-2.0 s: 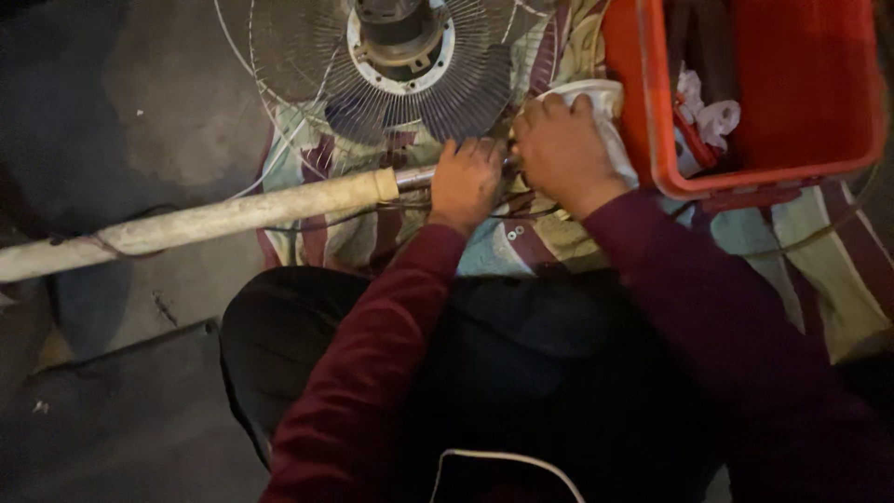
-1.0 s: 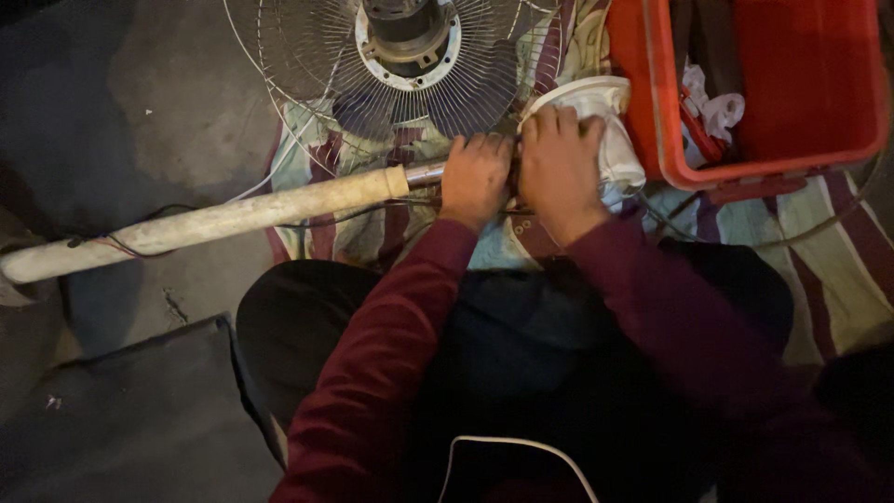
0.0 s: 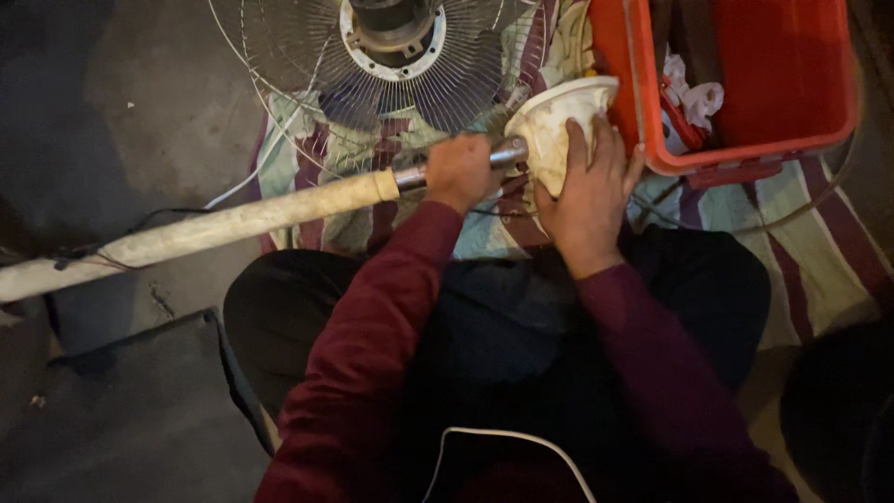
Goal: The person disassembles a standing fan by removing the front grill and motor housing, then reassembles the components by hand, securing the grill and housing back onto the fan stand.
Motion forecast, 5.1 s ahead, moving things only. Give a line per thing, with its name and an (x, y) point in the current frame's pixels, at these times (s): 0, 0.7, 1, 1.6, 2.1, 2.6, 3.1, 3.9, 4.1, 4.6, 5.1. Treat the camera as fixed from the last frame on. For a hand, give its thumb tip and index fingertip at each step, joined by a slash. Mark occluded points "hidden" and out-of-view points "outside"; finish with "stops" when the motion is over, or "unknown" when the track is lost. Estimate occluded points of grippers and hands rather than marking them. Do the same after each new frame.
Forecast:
cream fan stand pole with chrome tube and white motor housing: (335, 197) (330, 187) (337, 192) (326, 179) (327, 178) (333, 178) (318, 158) stops
left hand: (507, 166)/(491, 144) (502, 163)/(499, 127) (500, 165)/(475, 143) (488, 141)/(484, 109) (490, 145)/(485, 117) (487, 141)/(490, 117) (488, 136)/(472, 100) (489, 133)/(472, 92) (486, 132)/(480, 90) stops
right hand: (536, 185)/(574, 121) (514, 156)/(521, 132) (521, 148)/(523, 134) (515, 133)/(523, 121) (513, 135)/(537, 131) (515, 133)/(526, 134) (547, 204)/(564, 190) (489, 213)/(511, 188) (481, 215)/(496, 185) (571, 167)/(590, 164) (531, 203)/(544, 195)

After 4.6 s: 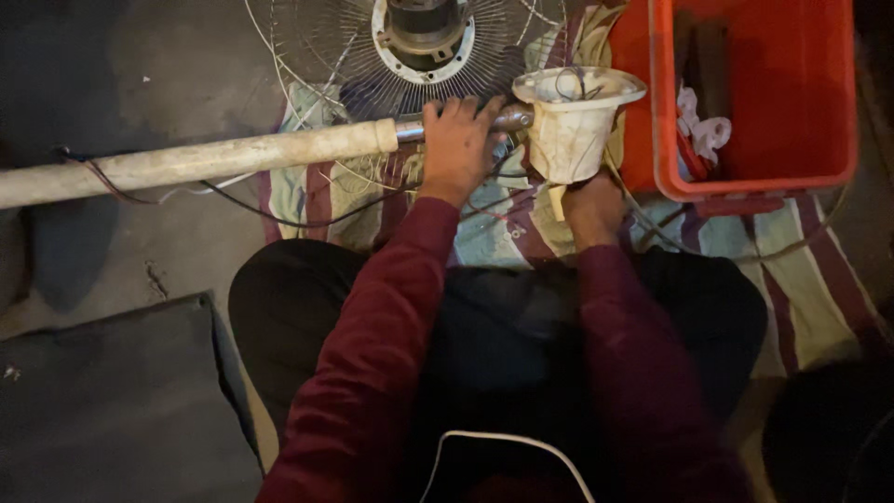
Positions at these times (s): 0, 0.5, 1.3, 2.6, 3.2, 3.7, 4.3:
cream fan stand pole with chrome tube and white motor housing: (335, 142) (334, 143) (340, 158) (353, 192) (358, 190) stops
left hand: (505, 137)/(502, 97) (506, 139)/(502, 99) (502, 148)/(505, 112) (515, 188)/(524, 154) (511, 195)/(531, 148) stops
right hand: (574, 183)/(592, 182) (537, 213)/(548, 206) (530, 140)/(536, 129) (542, 176)/(536, 178) (549, 176)/(526, 183) (552, 176)/(536, 173) (555, 173)/(541, 175)

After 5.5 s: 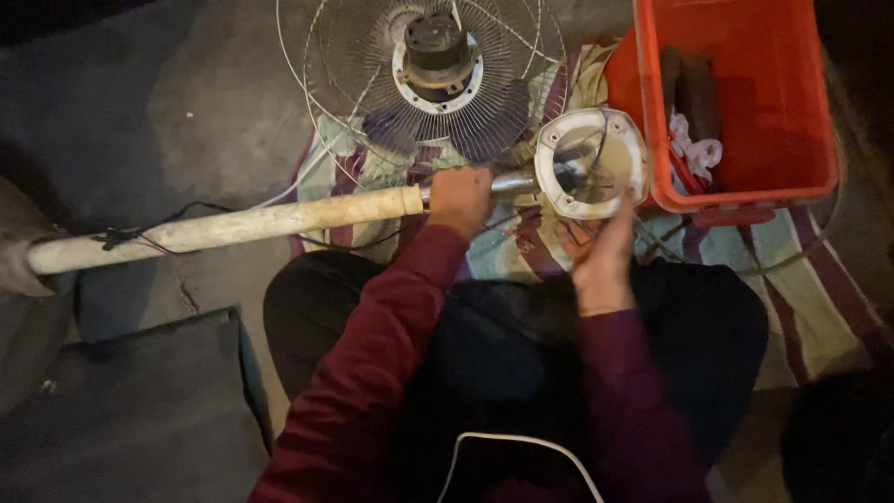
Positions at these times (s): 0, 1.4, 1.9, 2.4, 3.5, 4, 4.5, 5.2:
cream fan stand pole with chrome tube and white motor housing: (366, 205) (315, 198) (320, 194) (350, 193) (313, 190) (281, 194) (285, 197) (328, 180)
left hand: (486, 186)/(484, 180) (406, 205)/(391, 176) (401, 183)/(398, 169) (435, 179)/(437, 166) (403, 191)/(396, 161) (388, 186)/(382, 145) (388, 189)/(387, 149) (424, 162)/(418, 146)
right hand: (620, 200)/(600, 196) (577, 171)/(577, 174) (565, 181)/(575, 176) (585, 166)/(593, 159) (575, 157)/(575, 156) (618, 125)/(648, 112) (647, 116)/(663, 108) (606, 134)/(619, 109)

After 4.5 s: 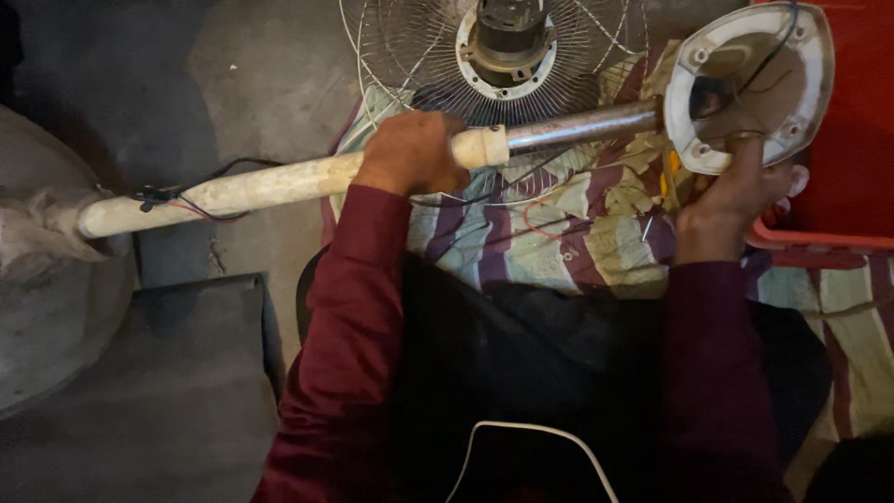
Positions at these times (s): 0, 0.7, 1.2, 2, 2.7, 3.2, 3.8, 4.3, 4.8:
cream fan stand pole with chrome tube and white motor housing: (349, 170) (394, 159) (397, 157) (381, 160) (380, 165) (396, 173) (398, 179) (404, 178) (399, 185)
left hand: (457, 177)/(460, 134) (495, 152)/(493, 135) (481, 149)/(497, 67) (471, 160)/(460, 137) (461, 163)/(458, 147) (484, 169)/(482, 152) (480, 189)/(485, 168) (486, 192)/(489, 166) (484, 191)/(500, 169)
right hand: (748, 133)/(766, 127) (699, 148)/(716, 122) (633, 153)/(643, 131) (611, 170)/(635, 147) (657, 159)/(677, 134) (646, 167)/(600, 158) (532, 178)/(529, 167) (541, 174)/(538, 175) (586, 161)/(574, 159)

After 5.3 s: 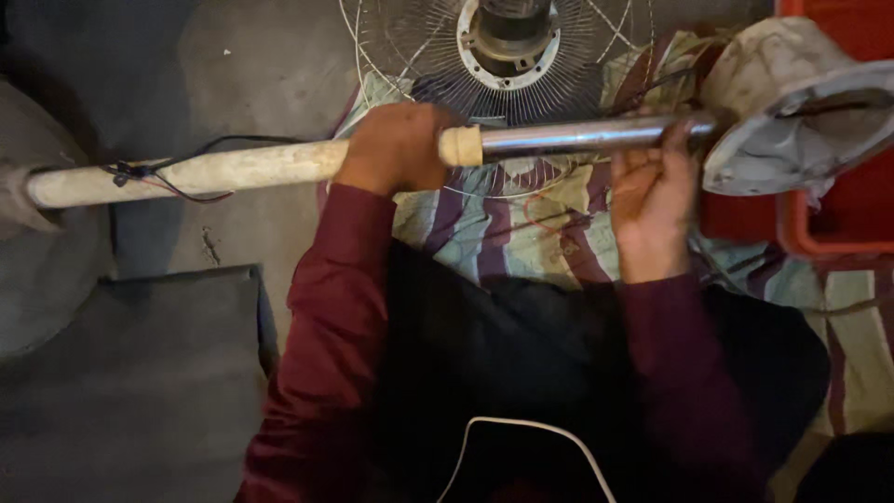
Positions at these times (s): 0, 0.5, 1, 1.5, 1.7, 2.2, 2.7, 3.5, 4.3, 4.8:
cream fan stand pole with chrome tube and white motor housing: (332, 159) (337, 171) (365, 163) (441, 155) (441, 157) (441, 153) (419, 152) (410, 163) (396, 152) (386, 151)
left hand: (442, 159)/(460, 129) (461, 163)/(479, 133) (484, 163)/(503, 134) (569, 161)/(580, 119) (566, 161)/(576, 122) (552, 159)/(561, 127) (525, 145)/(541, 115) (530, 178)/(535, 127) (560, 168)/(563, 114) (554, 152)/(569, 90)
right hand: (687, 131)/(667, 120) (622, 127)/(623, 116) (705, 119)/(703, 110) (706, 122)/(705, 109) (703, 123)/(703, 112) (646, 132)/(642, 110) (664, 130)/(644, 113) (652, 131)/(648, 111) (569, 188)/(569, 181) (530, 234)/(544, 204)

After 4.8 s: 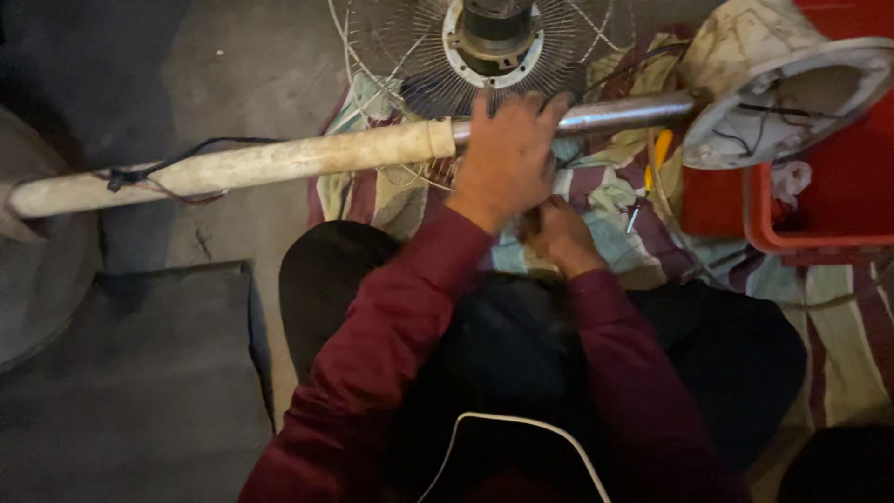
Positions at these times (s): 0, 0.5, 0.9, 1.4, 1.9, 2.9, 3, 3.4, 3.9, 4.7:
cream fan stand pole with chrome tube and white motor housing: (380, 147) (324, 155) (331, 165) (366, 188) (357, 187) (345, 195) (344, 191) (334, 198) (351, 191) (376, 186)
left hand: (546, 150)/(562, 89) (465, 150)/(443, 119) (462, 164)/(438, 117) (482, 154)/(466, 105) (470, 153)/(451, 117) (460, 162)/(452, 128) (464, 170)/(455, 136) (459, 173)/(457, 131) (464, 160)/(453, 129) (473, 157)/(475, 132)
right hand: (521, 231)/(535, 201) (516, 212)/(523, 200) (554, 115)/(534, 116) (571, 48)/(563, 80) (551, 48)/(554, 76) (571, 52)/(572, 85) (577, 56)/(573, 82) (577, 70)/(576, 89) (577, 59)/(580, 91) (550, 77)/(547, 110)

